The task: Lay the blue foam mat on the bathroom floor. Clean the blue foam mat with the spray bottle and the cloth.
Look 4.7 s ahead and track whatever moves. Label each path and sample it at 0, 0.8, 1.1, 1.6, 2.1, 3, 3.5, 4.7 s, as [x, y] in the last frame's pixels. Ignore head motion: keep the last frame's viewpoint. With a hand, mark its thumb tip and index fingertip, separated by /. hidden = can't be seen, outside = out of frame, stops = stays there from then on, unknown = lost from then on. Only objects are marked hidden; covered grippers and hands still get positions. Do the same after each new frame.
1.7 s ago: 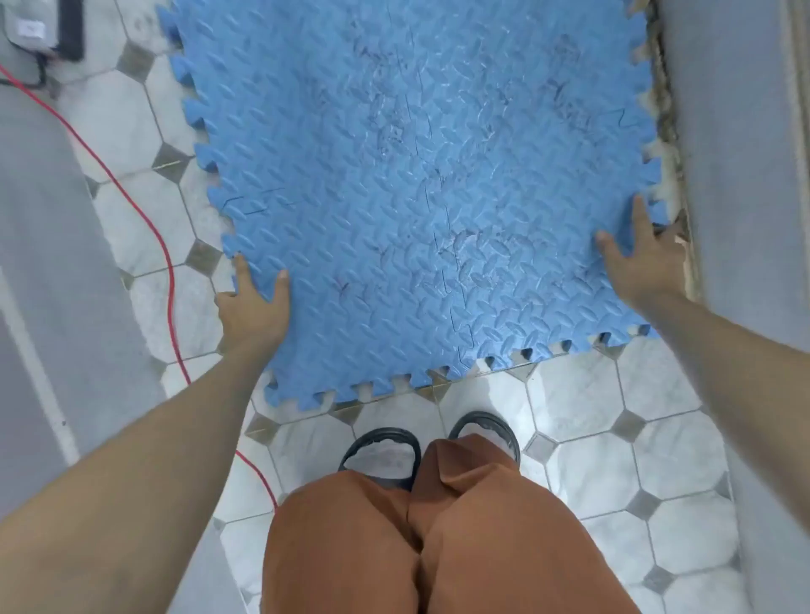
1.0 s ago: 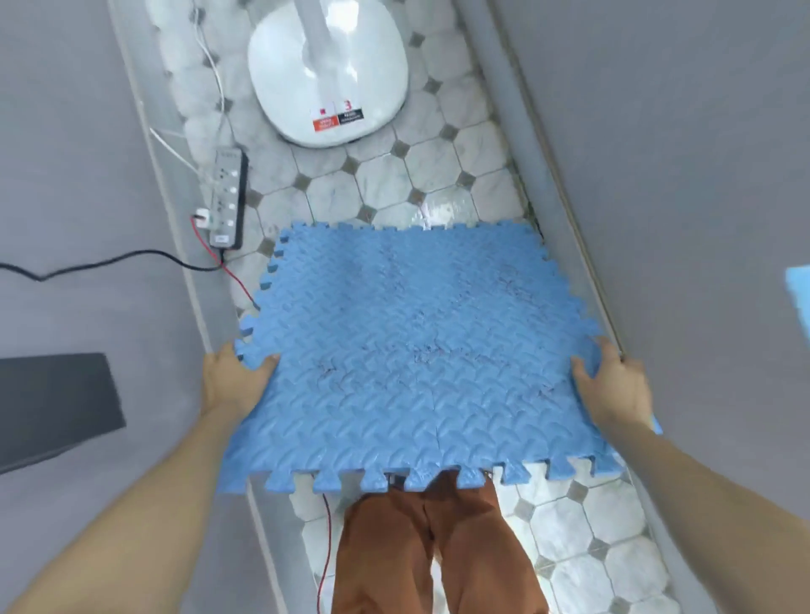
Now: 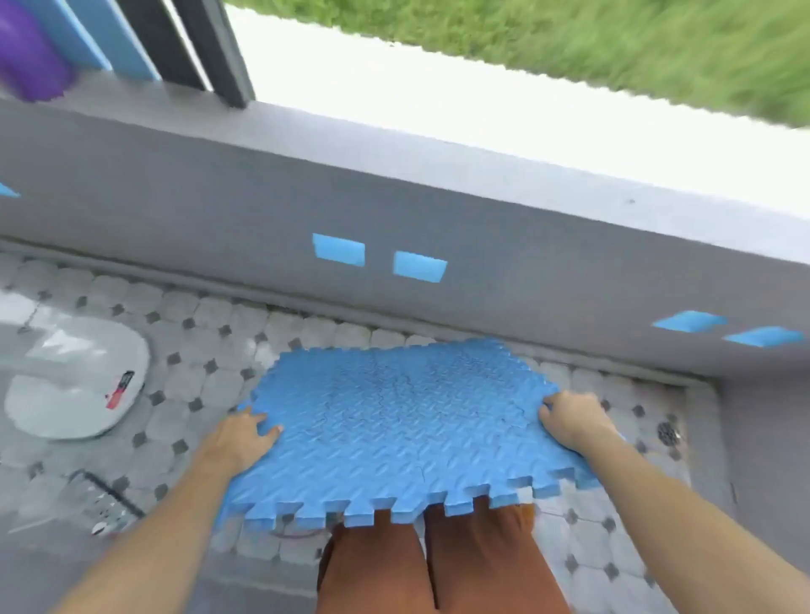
blue foam mat: [402, 420] [672, 523] [677, 518] [617, 492] [605, 490] [607, 478] stops
left hand: [283, 423]/[267, 410] [703, 409]/[678, 393] [741, 419]/[727, 406] [646, 426]/[645, 412] [599, 428]/[608, 410] [633, 439]/[651, 428] outside outside
right hand: [551, 407]/[552, 418] outside outside [661, 603]/[660, 612] [610, 576]/[613, 581] [618, 544]/[643, 571] outside outside

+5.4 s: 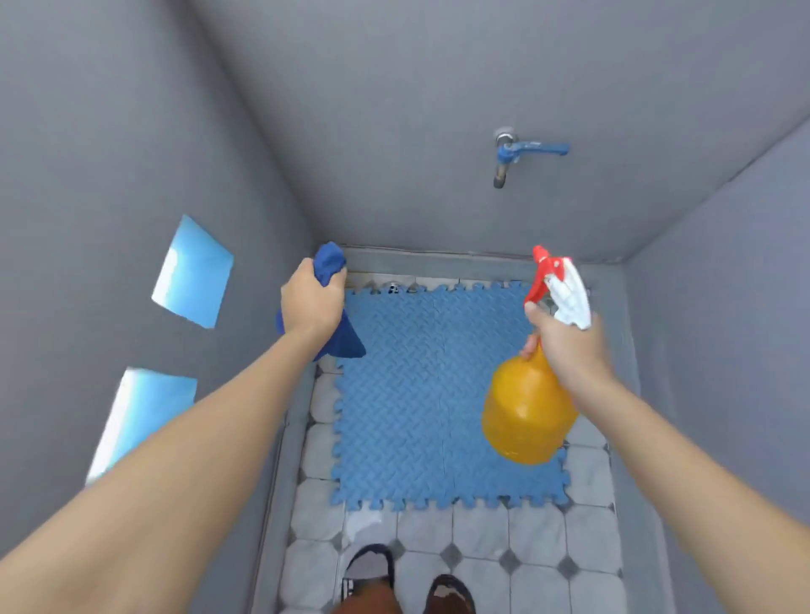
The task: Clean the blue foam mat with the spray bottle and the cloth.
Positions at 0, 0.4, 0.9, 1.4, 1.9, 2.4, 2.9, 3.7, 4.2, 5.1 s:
dark blue cloth: [327, 308] [359, 375] [339, 368] [338, 376] [342, 382] [368, 390] [368, 401] [374, 388] stops
orange spray bottle: [533, 392] [503, 477] [456, 431] [450, 441] [452, 460] [467, 468] [480, 467] [509, 483] [482, 532] [526, 574]
left hand: [335, 269]/[325, 285] [347, 354]/[342, 361] [327, 358]/[331, 357] [335, 375]/[339, 367] [333, 385]/[338, 374] [383, 412]/[384, 387] [387, 434]/[382, 403] [390, 414]/[387, 390] [380, 400]/[372, 383] [385, 408]/[382, 385]
right hand: [529, 305]/[529, 332] [477, 400]/[476, 389] [430, 375]/[433, 383] [420, 386]/[429, 393] [417, 402]/[426, 417] [435, 407]/[450, 424] [471, 405]/[477, 419] [494, 416]/[505, 427] [436, 486]/[447, 493] [520, 490]/[523, 512]

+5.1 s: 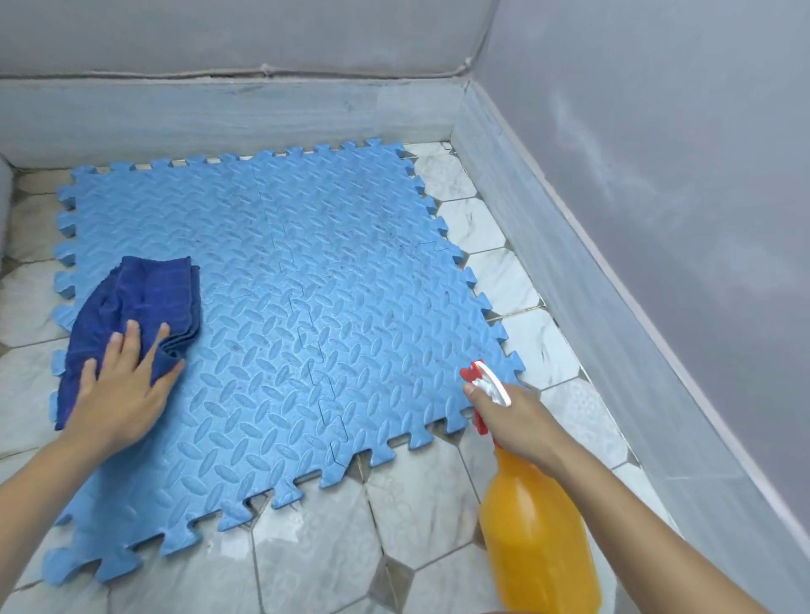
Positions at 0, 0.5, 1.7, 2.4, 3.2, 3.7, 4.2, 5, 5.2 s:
dark blue cloth: [133, 323] [172, 319] [299, 309] [200, 322] [203, 240] [143, 196] [115, 182] [163, 221] [262, 249]
orange spray bottle: [534, 525] [461, 436] [591, 374] [550, 370] stops
left hand: [175, 363]/[157, 322] [223, 349]/[198, 314] [343, 344]/[340, 313] [190, 374]/[193, 328] [261, 268]/[257, 236] [201, 205]/[189, 179] [165, 190]/[148, 166] [219, 261]/[213, 229] [289, 300]/[307, 269]
right hand: [466, 379]/[484, 417] [432, 292]/[440, 329] [582, 366]/[680, 357] [339, 336]/[360, 290] [332, 286]/[348, 254] stops

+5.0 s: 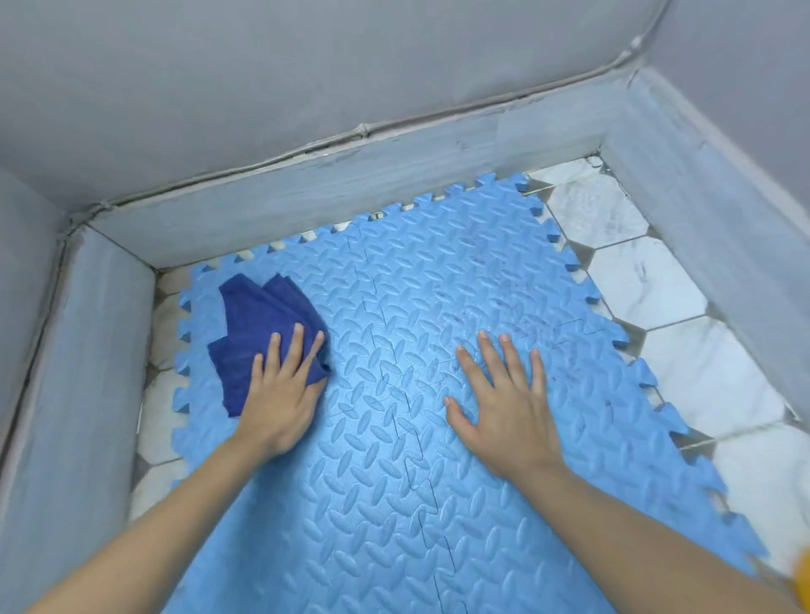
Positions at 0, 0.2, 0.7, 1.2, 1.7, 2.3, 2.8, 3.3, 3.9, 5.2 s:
dark blue cloth: [266, 335] [369, 355] [443, 312] [474, 234] [471, 277] [459, 288] [556, 322] [536, 411] [566, 501] [341, 424]
left hand: [323, 374]/[316, 330] [400, 425]/[420, 376] [502, 357]/[502, 310] [539, 248]/[529, 215] [516, 328]/[526, 286] [526, 304]/[509, 264] [614, 358]/[619, 317] [592, 485]/[605, 423] outside/[648, 558] [410, 481]/[399, 420]
right hand: [450, 400]/[465, 355] [453, 397]/[462, 353] [560, 406]/[583, 362] [570, 401]/[603, 363] [573, 402]/[608, 361] [645, 502]/[675, 454] [677, 514]/[702, 467] [675, 515]/[698, 461] [717, 506]/[691, 450] [609, 465]/[614, 424]

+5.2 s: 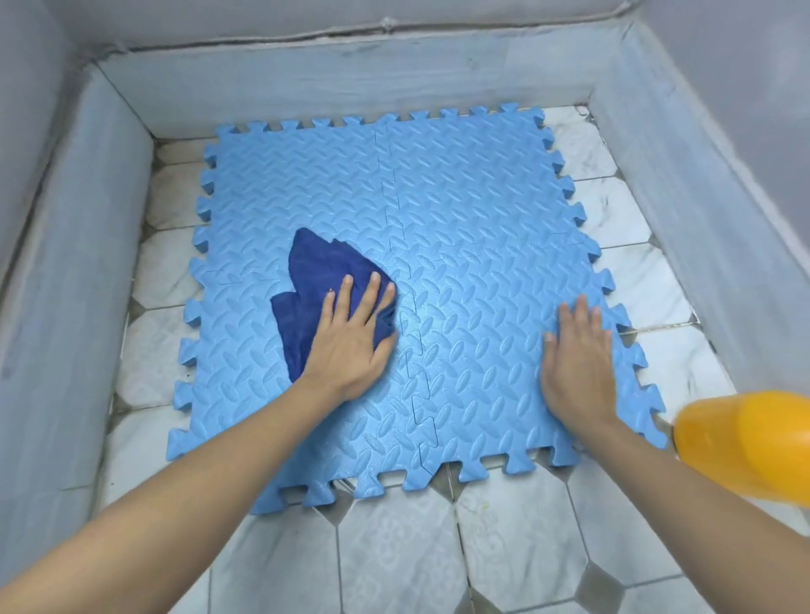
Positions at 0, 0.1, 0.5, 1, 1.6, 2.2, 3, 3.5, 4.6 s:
dark blue cloth: [332, 295] [380, 312] [279, 263] [347, 272] [351, 228] [351, 228] [351, 228] [351, 228] [219, 230]
left hand: [394, 331]/[389, 284] [425, 373]/[439, 324] [339, 275]/[324, 236] [406, 316]/[404, 269] outside outside outside outside [252, 195]/[206, 193]
right hand: [556, 335]/[565, 308] [484, 319]/[488, 286] [452, 314]/[466, 276] [452, 317]/[466, 281] outside outside outside outside [475, 229]/[485, 204]

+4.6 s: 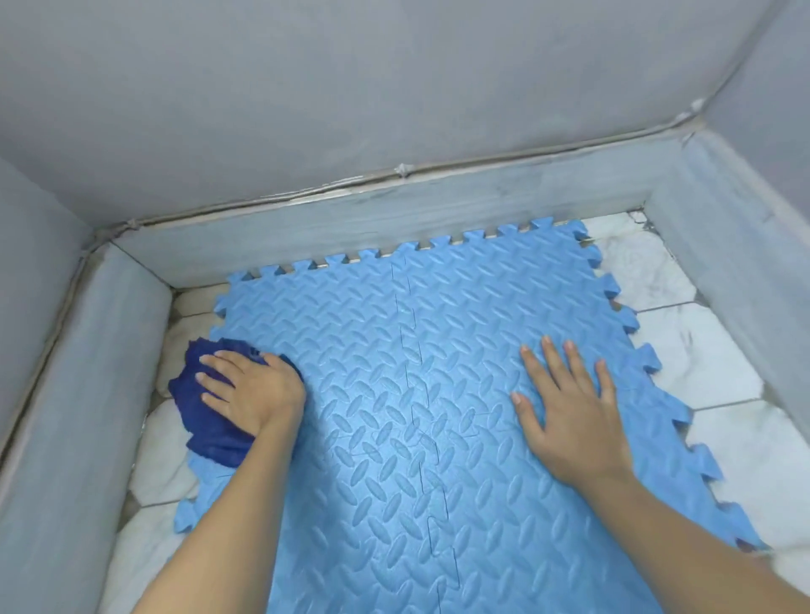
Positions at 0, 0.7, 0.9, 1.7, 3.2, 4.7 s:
dark blue cloth: [228, 399] [274, 317] [436, 285] [486, 263] outside [511, 396]
left hand: [262, 357]/[215, 358] [308, 302]/[285, 287] [489, 294]/[489, 264] [501, 284]/[518, 258] outside/[251, 581] [565, 432]/[566, 377]
right hand: [521, 395]/[530, 354] [522, 392]/[530, 350] [523, 393]/[532, 351] [534, 391]/[540, 353] outside/[516, 537] [743, 589]/[740, 520]

